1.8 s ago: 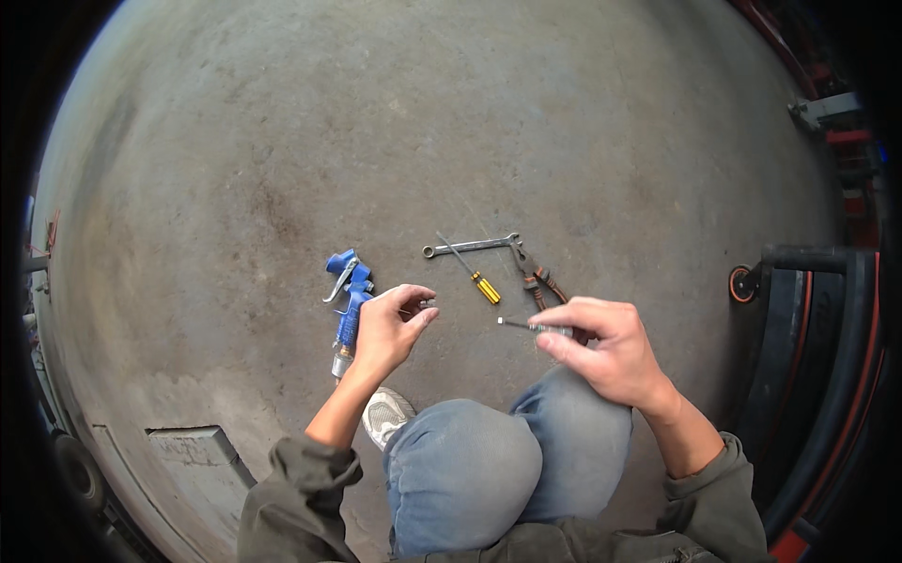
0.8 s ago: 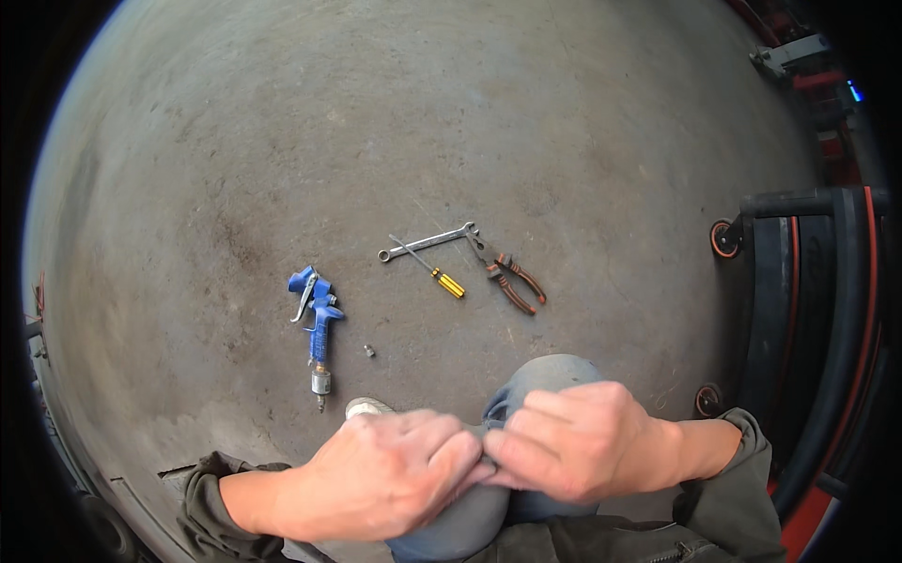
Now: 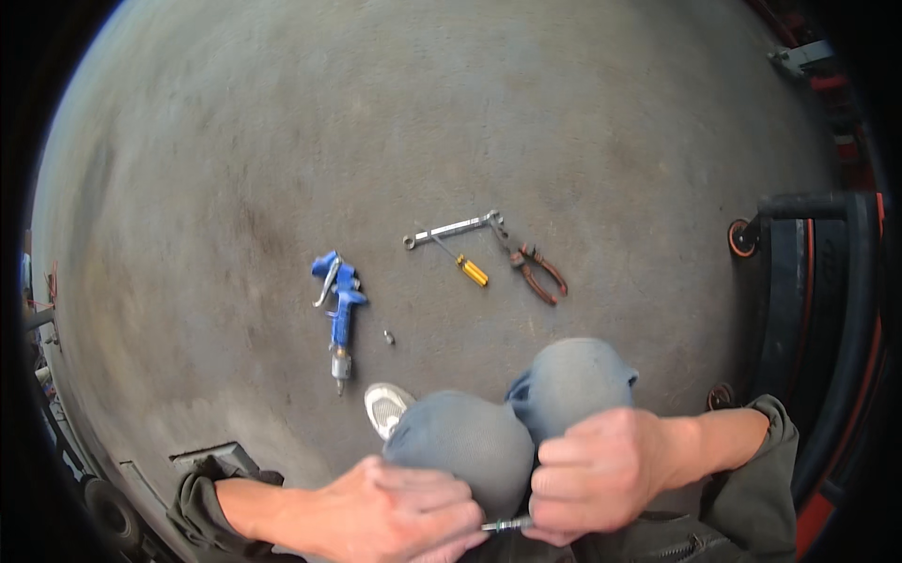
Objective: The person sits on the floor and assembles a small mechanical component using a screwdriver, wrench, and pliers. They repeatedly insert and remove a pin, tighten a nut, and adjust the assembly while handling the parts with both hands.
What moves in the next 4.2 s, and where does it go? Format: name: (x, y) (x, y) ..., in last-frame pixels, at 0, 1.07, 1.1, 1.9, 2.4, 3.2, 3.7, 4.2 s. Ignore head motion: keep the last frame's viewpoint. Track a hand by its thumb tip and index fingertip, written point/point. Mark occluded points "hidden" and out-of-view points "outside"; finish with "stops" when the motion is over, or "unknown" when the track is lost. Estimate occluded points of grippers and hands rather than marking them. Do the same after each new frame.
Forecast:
metal valve pin with knob: (507, 525) (512, 452) (512, 453) (495, 453) (481, 457) (484, 451) (484, 451) (468, 443)
small green O-ring: (498, 528) hidden hidden (475, 454) hidden hidden hidden (472, 442)
left hand: (476, 533)/(462, 522) (475, 467)/(478, 447) (479, 468)/(481, 447) (461, 470)/(471, 440) (460, 470)/(473, 443) (469, 464)/(473, 437) (475, 467)/(479, 435) (465, 458)/(471, 432)
right hand: (532, 508)/(576, 492) (525, 456)/(564, 435) (521, 458)/(561, 436) (502, 456)/(544, 438) (497, 454)/(538, 443) (502, 446)/(532, 443) (506, 445)/(507, 428) (524, 434)/(513, 415)

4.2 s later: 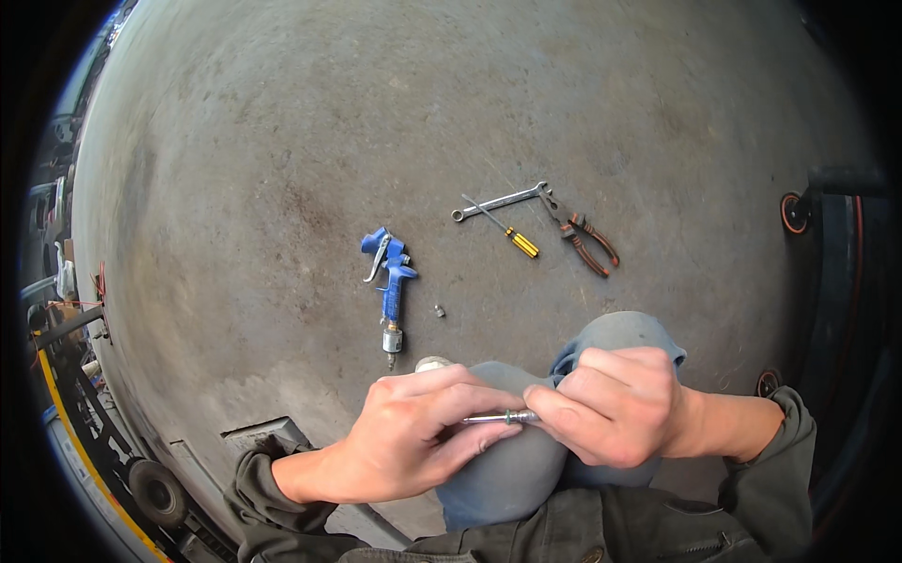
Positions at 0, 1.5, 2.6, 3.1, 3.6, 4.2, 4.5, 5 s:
metal valve pin with knob: (505, 417) (527, 400) (595, 355) (606, 275) (623, 253) (604, 267) stops
left hand: (502, 432)/(508, 405) (495, 409)/(494, 384) (430, 395)/(433, 388) (385, 265)/(395, 267) (403, 309)/(394, 305) (448, 312)/(434, 301) (434, 316)/(427, 305) (426, 311)/(421, 303)
right hand: (563, 410)/(552, 390) (534, 415)/(544, 396) (597, 381)/(615, 368) (613, 298)/(623, 297) (626, 272)/(615, 262) (615, 283)/(603, 263) (611, 288)/(604, 261) (609, 295)/(606, 263)

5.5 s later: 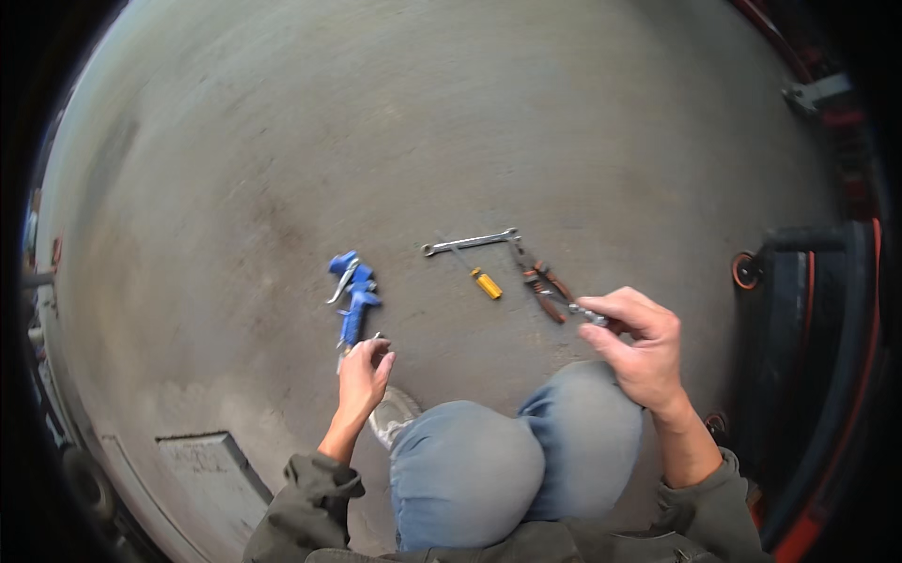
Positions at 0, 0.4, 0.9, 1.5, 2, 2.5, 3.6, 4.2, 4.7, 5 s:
metal valve pin with knob: (582, 312) (584, 306) (537, 317) (493, 312) (501, 311) (485, 328) (489, 317) stops
small metal threaded nut: hidden (380, 337) (426, 296) (506, 318) (509, 311) (497, 332) (510, 319) stops
left hand: (394, 355)/(389, 345) (387, 343)/(372, 332) (407, 297)/(426, 288) (490, 326)/(502, 303) (497, 328)/(503, 294) (487, 347)/(496, 308) (495, 334)/(474, 276) stops
right hand: (584, 331)/(582, 302) (587, 331)/(586, 303) (551, 340)/(560, 317) (517, 342)/(527, 320) (536, 333)/(534, 295) (519, 346)/(527, 320) (519, 322)/(516, 319) (525, 321)/(517, 315) (524, 330)/(517, 316) (523, 329)/(516, 329)

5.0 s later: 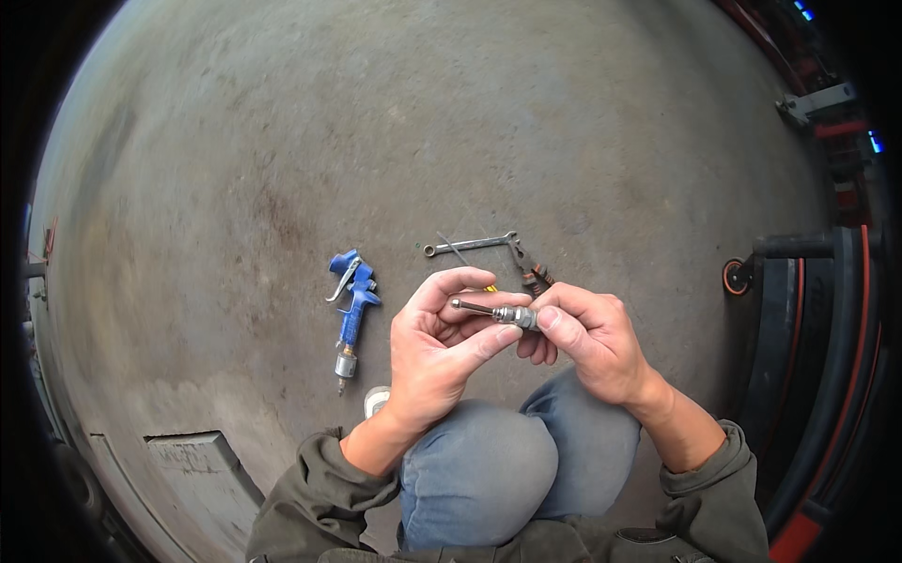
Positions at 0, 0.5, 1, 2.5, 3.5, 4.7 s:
right hand: (534, 323)/(526, 324) (534, 313)/(523, 318) (538, 303)/(514, 343) (860, 414)/(812, 450) unknown

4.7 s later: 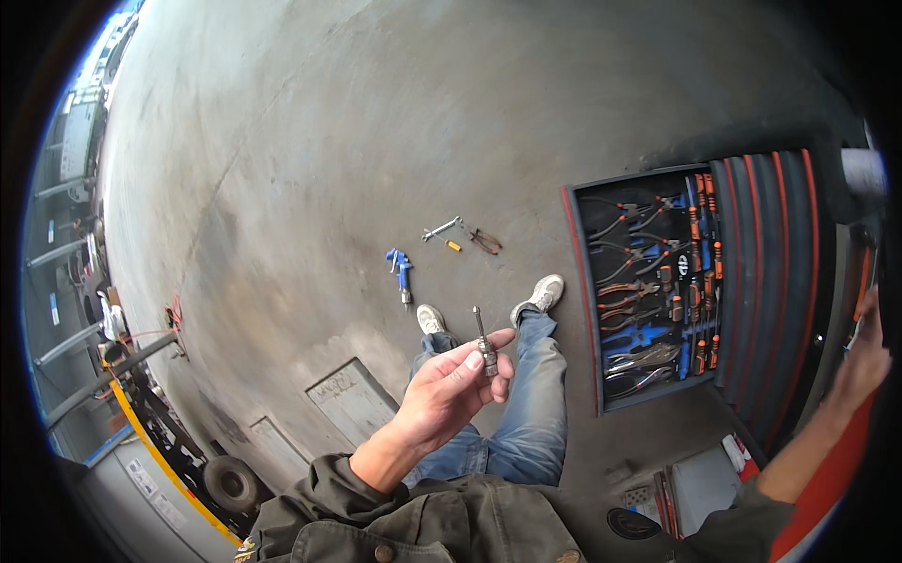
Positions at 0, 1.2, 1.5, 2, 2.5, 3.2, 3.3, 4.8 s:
metal valve pin with knob: (483, 342) (400, 242) (403, 240) (404, 241) (406, 243) (407, 250) stops
small metal threaded nut: (489, 359) (402, 248) (405, 246) (406, 247) (406, 248) (406, 255) stops
left hand: (480, 353)/(510, 334) (397, 251)/(407, 246) (399, 249)/(410, 243) (402, 251)/(409, 243) (405, 253)/(408, 244) stops

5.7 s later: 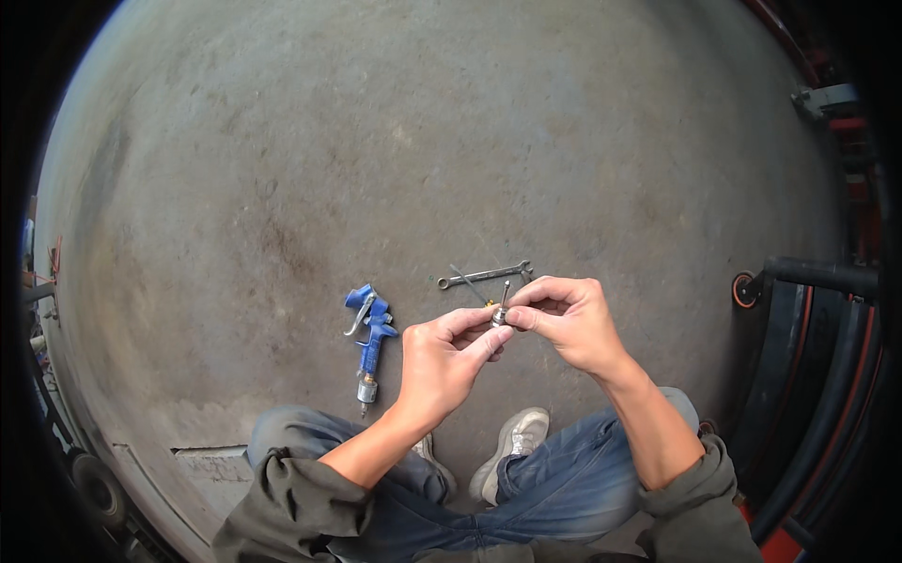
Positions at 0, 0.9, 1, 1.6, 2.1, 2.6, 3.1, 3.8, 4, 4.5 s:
metal valve pin with knob: (503, 305) (476, 354) (474, 356) (509, 315) (473, 347) (476, 347) (476, 349) (476, 349) (477, 347) (485, 341)
left hand: (503, 329)/(500, 309) (477, 367)/(472, 361) (475, 367)/(471, 361) (496, 318)/(497, 297) (470, 361)/(467, 351) (475, 360)/(467, 350) (472, 363)/(466, 362) (474, 362)/(469, 363) (475, 360)/(467, 361) (483, 354)/(475, 349)
right hand: (510, 316)/(507, 304) (474, 360)/(478, 353) (474, 362)/(476, 354) (511, 322)/(513, 302) (475, 355)/(477, 348) (478, 355)/(482, 352) (476, 357)/(480, 355) (475, 356)/(480, 358) (475, 356)/(481, 356) (484, 349)/(487, 345)

